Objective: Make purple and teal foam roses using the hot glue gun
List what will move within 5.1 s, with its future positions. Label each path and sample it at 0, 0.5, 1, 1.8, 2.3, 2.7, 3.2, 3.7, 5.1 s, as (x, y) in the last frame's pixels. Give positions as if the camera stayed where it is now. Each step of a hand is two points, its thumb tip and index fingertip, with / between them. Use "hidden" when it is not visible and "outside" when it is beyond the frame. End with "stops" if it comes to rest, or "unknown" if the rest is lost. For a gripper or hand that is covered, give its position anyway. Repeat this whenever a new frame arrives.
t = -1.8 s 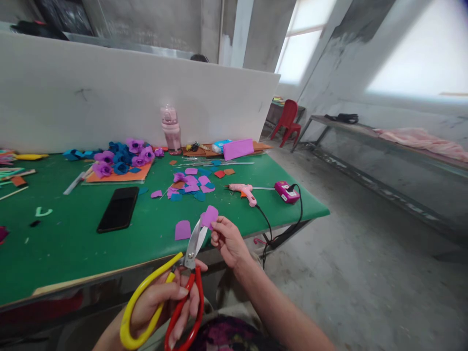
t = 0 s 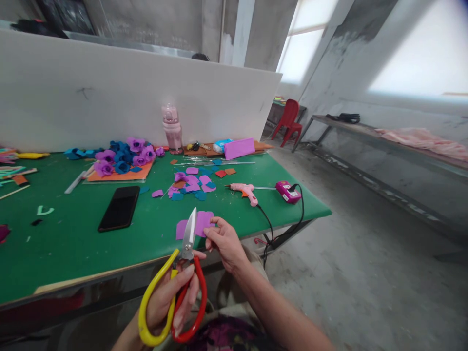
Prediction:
scissors with red and yellow handles: (184, 261) (74, 225) (66, 230) stops
pink hot glue gun: (245, 190) (245, 190) (245, 190) (245, 190) (245, 190) (245, 190) (245, 190) (245, 190) (228, 196)
purple foam petal: (205, 222) (204, 201) (203, 195) (205, 197) (181, 189) (175, 183) (176, 183) (182, 189) (193, 215)
purple foam petal: (181, 230) (181, 230) (181, 230) (181, 230) (182, 228) (183, 227) (183, 227) (203, 199) (201, 200)
purple foam petal: hidden (206, 217) (206, 217) (206, 217) (206, 217) (206, 217) (196, 196) hidden hidden
left hand: (193, 264)/(204, 252) (80, 227)/(66, 227) (72, 227)/(59, 235) (201, 209)/(202, 210) (183, 189)/(186, 180) (176, 182)/(176, 175) (177, 181)/(177, 174) (184, 189)/(186, 181) (197, 210)/(193, 211)
right hand: (203, 228)/(207, 223) (209, 205)/(211, 204) (208, 197)/(209, 195) (216, 195)/(217, 188) (187, 232)/(185, 229) (191, 213)/(190, 210) (193, 208)/(192, 205) (206, 190)/(203, 187) (229, 197)/(224, 203)

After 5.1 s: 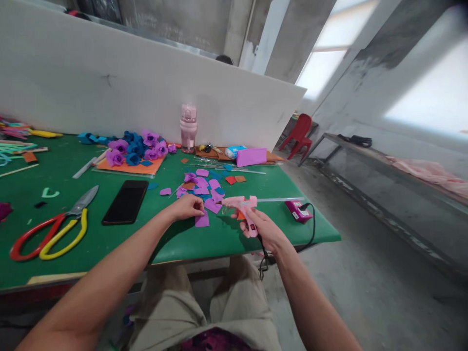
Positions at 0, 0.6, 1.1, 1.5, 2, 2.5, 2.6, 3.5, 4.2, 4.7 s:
pink hot glue gun: (242, 207) (225, 218) (224, 218) (224, 217) (223, 218) (223, 217) (224, 217) (225, 217) stops
right hand: (245, 208)/(237, 213) (226, 224)/(225, 235) (225, 224)/(227, 238) (225, 224)/(227, 237) (224, 224)/(228, 238) (225, 224)/(230, 237) (225, 224)/(230, 237) (228, 223)/(230, 236) (229, 222)/(231, 234) (230, 221)/(230, 232)

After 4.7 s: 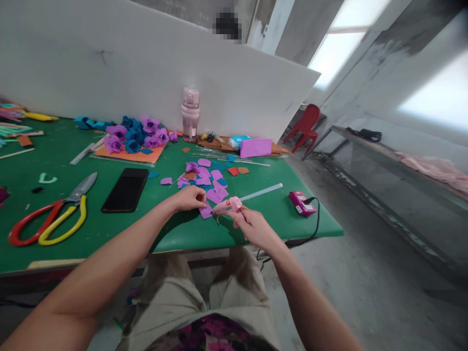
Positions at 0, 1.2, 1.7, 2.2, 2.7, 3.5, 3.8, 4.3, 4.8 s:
pink hot glue gun: (230, 206) (229, 206) (228, 206) (230, 206) (227, 207) (237, 207) (243, 209) (248, 201) (258, 196)
purple foam petal: (205, 211) (205, 211) (205, 211) (205, 211) (205, 212) (206, 211) (206, 211) (205, 202) (202, 189)
left hand: (206, 207)/(203, 206) (207, 207)/(203, 206) (206, 206)/(203, 206) (207, 206)/(203, 206) (207, 206)/(202, 206) (209, 207)/(203, 206) (211, 206)/(205, 205) (205, 195)/(201, 195) (200, 184)/(195, 184)
right hand: (232, 212)/(232, 223) (231, 214)/(232, 225) (230, 213)/(231, 225) (231, 213)/(230, 220) (229, 214)/(231, 226) (237, 213)/(238, 225) (247, 210)/(241, 216) (252, 201)/(249, 209) (264, 190)/(268, 199)

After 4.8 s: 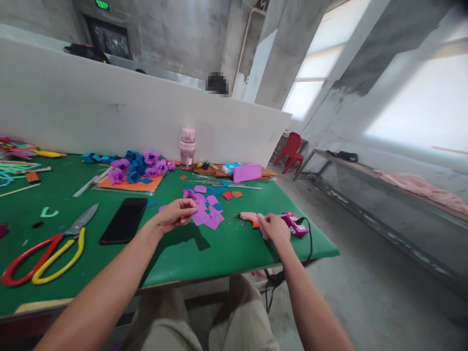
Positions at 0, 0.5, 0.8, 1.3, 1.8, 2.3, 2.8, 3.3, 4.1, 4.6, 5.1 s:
purple foam petal: (200, 215) (183, 202) (187, 216) (205, 196) (208, 194) (211, 191) (213, 188) (216, 187) (216, 185) (215, 187) (214, 189)
purple and teal foam rose on a stem: (189, 194) (189, 194) (189, 194) (189, 194) (188, 194) (185, 169) (194, 182) (194, 175) (204, 192) (201, 180) (208, 183)
left hand: (198, 211)/(194, 211) (182, 196)/(177, 197) (190, 208)/(187, 209) (178, 199)/(179, 202) (178, 202)/(179, 205) (181, 185)/(180, 185) (195, 192)/(194, 192) (200, 194)/(198, 193) (199, 198)/(199, 202) (206, 197)/(203, 195) (210, 202)/(206, 201)
right hand: (257, 214)/(263, 222) (205, 206)/(202, 214) (190, 209)/(189, 211) (212, 194)/(209, 196) (214, 192)/(211, 196) (216, 190)/(213, 195) (218, 188)/(215, 193) (220, 188)/(217, 192) (218, 187)/(215, 193) stops

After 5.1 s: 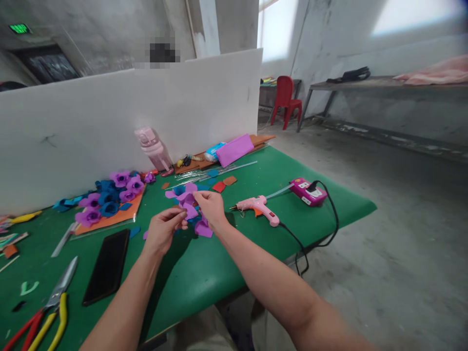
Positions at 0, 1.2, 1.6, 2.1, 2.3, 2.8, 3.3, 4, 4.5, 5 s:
purple and teal foam rose on a stem: (178, 192) (181, 195) (180, 198) (181, 199) (182, 198) (183, 199) (182, 196) (180, 200) (176, 203) (176, 203)
left hand: (188, 214)/(185, 212) (185, 213)/(184, 212) (184, 212)/(183, 213) (183, 212)/(184, 214) (182, 212)/(183, 214) (182, 214)/(184, 215) (186, 214)/(185, 215) (170, 208)/(173, 208) (175, 212)/(173, 210) (176, 212)/(174, 210)
right hand: (194, 193)/(190, 201) (189, 196)/(184, 193) (185, 199)/(181, 200) (188, 195)/(185, 204) (188, 199)/(184, 202) (185, 211)/(180, 201) (185, 209)/(182, 200) (179, 207)/(181, 201) (176, 211)/(179, 207) (177, 210)/(183, 205)

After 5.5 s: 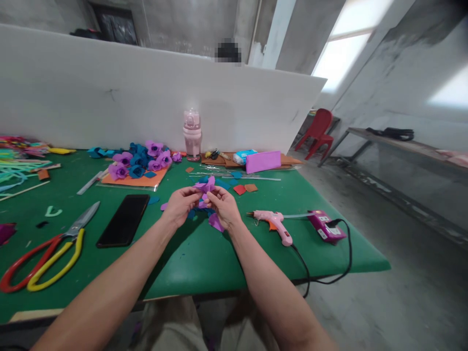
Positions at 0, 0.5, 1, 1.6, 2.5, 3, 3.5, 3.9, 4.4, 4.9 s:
right hand: (206, 193)/(210, 190) (208, 192)/(211, 190) (206, 193)/(211, 188) (204, 194)/(208, 188) (216, 195)/(213, 186) (216, 195)/(213, 184) (212, 191)/(212, 191) stops

